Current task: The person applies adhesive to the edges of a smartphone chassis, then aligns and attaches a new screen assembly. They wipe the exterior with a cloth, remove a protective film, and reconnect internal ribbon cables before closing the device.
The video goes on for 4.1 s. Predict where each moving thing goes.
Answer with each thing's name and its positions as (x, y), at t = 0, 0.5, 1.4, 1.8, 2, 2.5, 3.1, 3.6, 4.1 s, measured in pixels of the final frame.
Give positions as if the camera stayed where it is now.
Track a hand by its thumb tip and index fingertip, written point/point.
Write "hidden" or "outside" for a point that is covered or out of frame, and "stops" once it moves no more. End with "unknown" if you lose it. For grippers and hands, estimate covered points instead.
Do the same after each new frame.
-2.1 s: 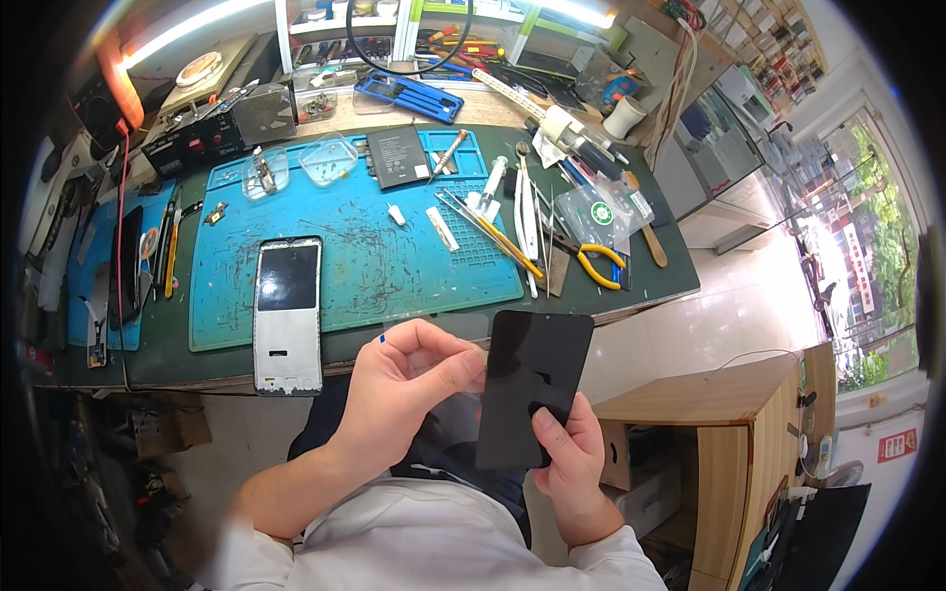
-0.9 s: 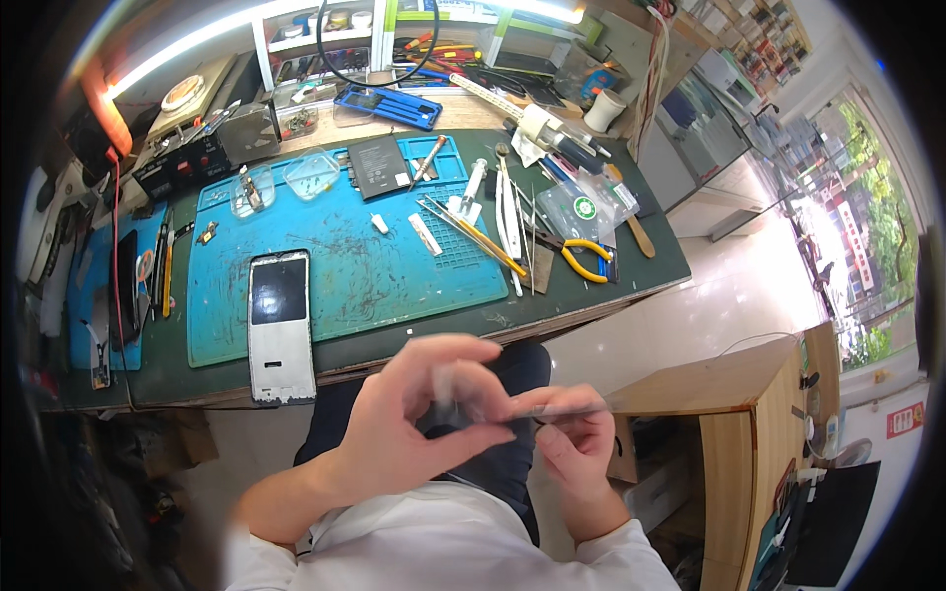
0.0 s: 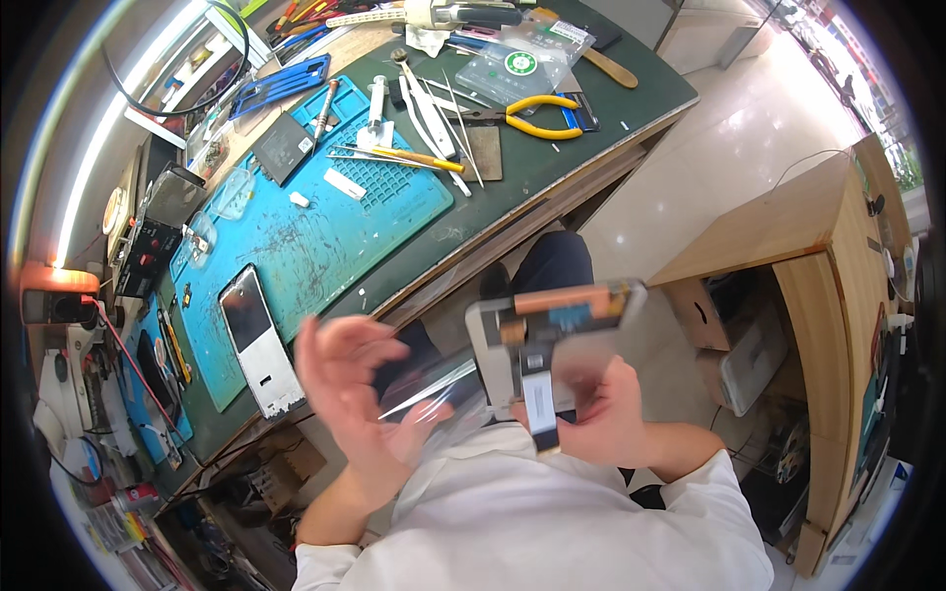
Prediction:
smartphone screen assembly with ribbon cable: (553, 355) (533, 300) (533, 293) (583, 257) (616, 246) (674, 227) (711, 213) (620, 239) (582, 268)
clear protective film: (436, 399) (408, 325) (388, 418) (396, 329) (463, 314) (494, 286) hidden hidden hidden
left hand: (453, 413)/(312, 310) (477, 387)/(451, 370) (475, 392)/(423, 351) (440, 365)/(431, 342) (469, 365)/(464, 344) (487, 290)/(489, 289) (532, 262)/(529, 255) (602, 314)/(594, 312) (552, 349)/(546, 326)
right hand: (518, 422)/(524, 378) (501, 384)/(519, 321) (500, 363)/(527, 301) (567, 316)/(568, 269) (596, 302)/(604, 259) (657, 269)/(664, 238) (707, 234)/(684, 215) (631, 264)/(610, 269) (588, 301)/(565, 279)

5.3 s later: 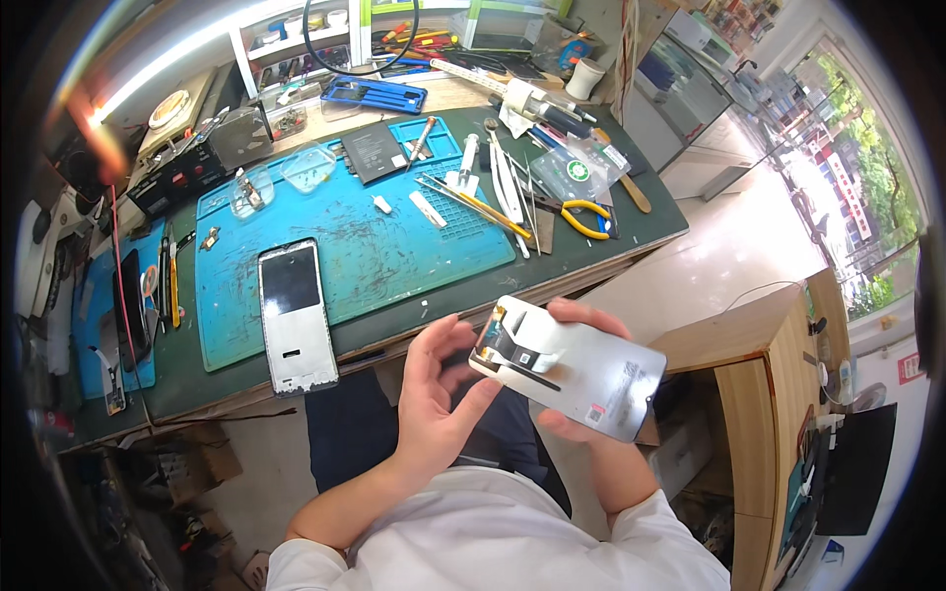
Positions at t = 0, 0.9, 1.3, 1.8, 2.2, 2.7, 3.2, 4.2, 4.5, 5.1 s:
smartphone screen assembly with ribbon cable: (569, 369) (575, 353) (579, 372) (560, 399) (582, 382) (526, 408) (454, 430) (473, 441) (442, 400) (400, 413)
left hand: (491, 377)/(458, 320) (464, 365)/(461, 347) (461, 369)/(443, 349) (453, 354)/(438, 333) (467, 348)/(379, 276) (464, 349)/(472, 309) (407, 351)/(448, 318) (463, 373)/(469, 331) (423, 392)/(375, 287) (364, 438)/(327, 303)
right hand: (530, 416)/(588, 303) (526, 413)/(582, 266) (523, 433)/(598, 272) (505, 459)/(540, 309) (503, 446)/(622, 333) (485, 420)/(569, 375) (483, 420)/(480, 423) (474, 362)/(468, 352) (487, 390)/(468, 370) (439, 397)/(422, 372)

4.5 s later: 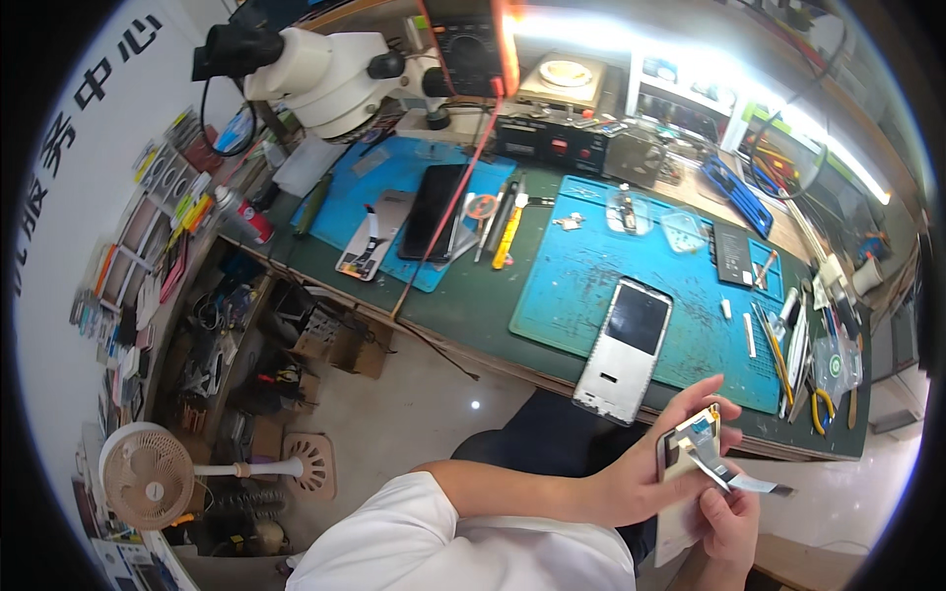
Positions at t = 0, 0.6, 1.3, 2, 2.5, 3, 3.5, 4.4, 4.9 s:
smartphone screen assembly with ribbon cable: (686, 485) (666, 477) (640, 504) (651, 515) (654, 516) stops
left hand: (701, 476)/(714, 379) (652, 484)/(684, 368) (661, 461)/(686, 443) (675, 477)/(685, 425) (677, 477)/(687, 423) (682, 481)/(701, 428) (685, 488)/(707, 430) (683, 497)/(706, 431) (678, 491)/(700, 427)
right hand: (710, 496)/(700, 472) (694, 482)/(685, 455) (687, 448)/(696, 426) (696, 447)/(708, 437) (699, 448)/(711, 440) (702, 452)/(712, 447) (703, 454)/(717, 448) (703, 458)/(715, 450) (703, 465)/(713, 456)

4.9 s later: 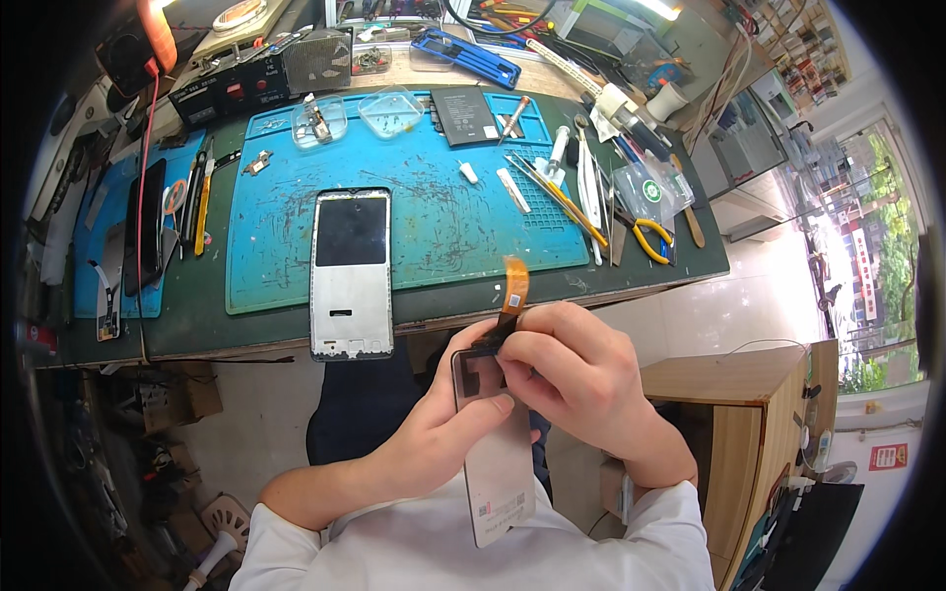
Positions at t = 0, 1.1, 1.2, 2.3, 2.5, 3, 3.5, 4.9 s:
smartphone screen assembly with ribbon cable: (495, 445) (479, 384) (478, 382) (502, 210) (500, 199) (494, 192) (491, 194) (486, 187)
left hand: (500, 404)/(494, 317) (480, 372)/(499, 315) (480, 371)/(499, 316) (463, 209)/(503, 146) (469, 200)/(506, 133) (505, 186)/(512, 136) (503, 166)/(506, 140) (501, 163)/(503, 136)
right hand: (514, 362)/(517, 350) (616, 284)/(598, 273) (615, 296)/(590, 291) (502, 231)/(490, 228) (498, 229)/(482, 225) (492, 219)/(473, 227) (489, 219)/(472, 222) (484, 216)/(471, 216)

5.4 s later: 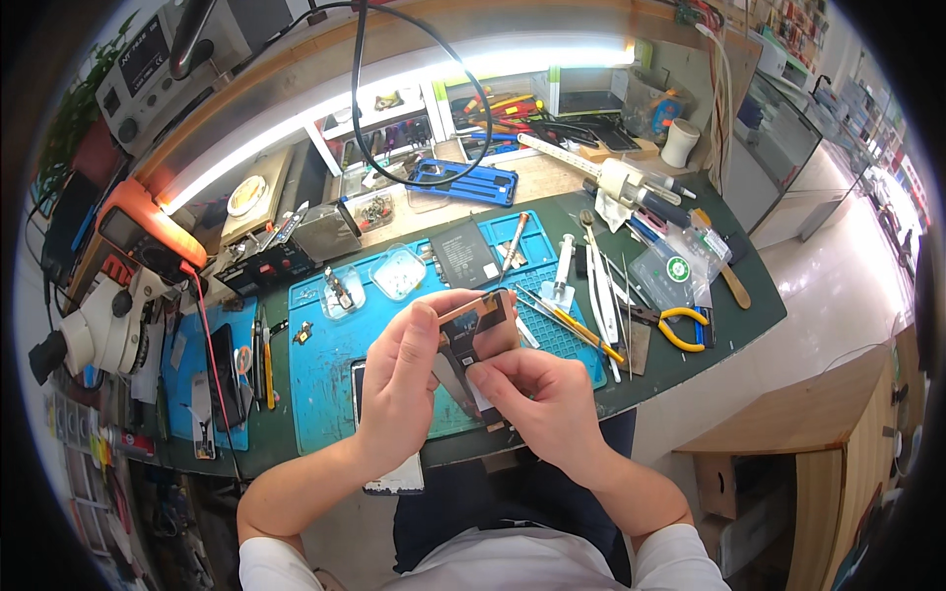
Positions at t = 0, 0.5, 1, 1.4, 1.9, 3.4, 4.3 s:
left hand: (418, 309)/(470, 296) (453, 317)/(477, 289) (466, 321)/(478, 291) unknown

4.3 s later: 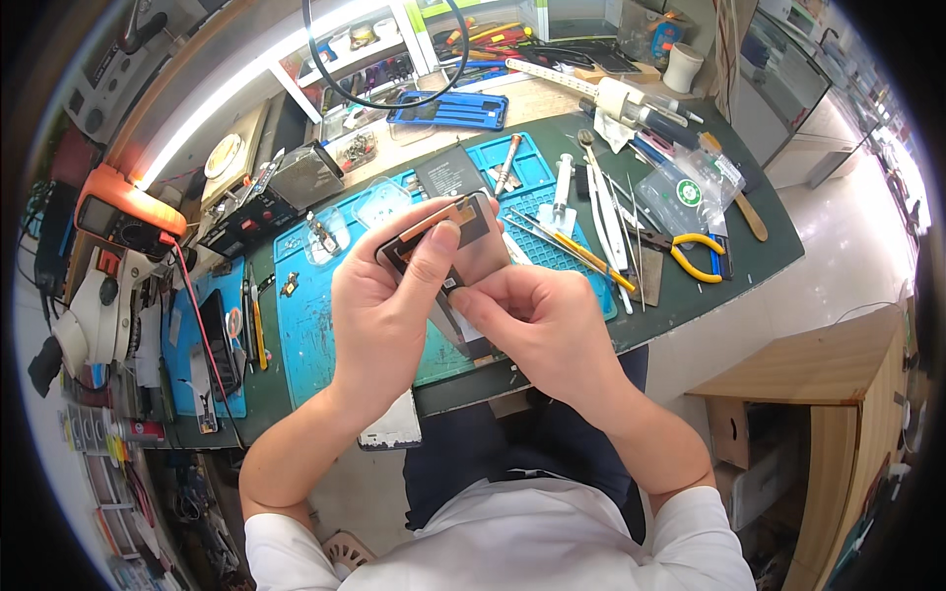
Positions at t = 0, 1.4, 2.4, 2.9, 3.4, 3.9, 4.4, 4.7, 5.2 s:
smartphone screen assembly with ribbon cable: (455, 272) (458, 269) (525, 333) (691, 396) (676, 337) (612, 365) (579, 363) (616, 337) (611, 345)
left hand: (438, 229)/(451, 202) (451, 235)/(463, 201) (421, 348)/(440, 334) (515, 513)/(550, 498) outside (483, 535)/(459, 530) (531, 438)/(523, 377) (522, 445)/(542, 429) (504, 446)/(485, 419)
right hand: (461, 305)/(464, 306) (463, 300)/(468, 302) (665, 326)/(629, 255) (643, 494)/(676, 288) (614, 411)/(665, 280) (585, 465)/(572, 325) (573, 450)/(561, 320) (589, 425)/(578, 300) (579, 440)/(581, 307)

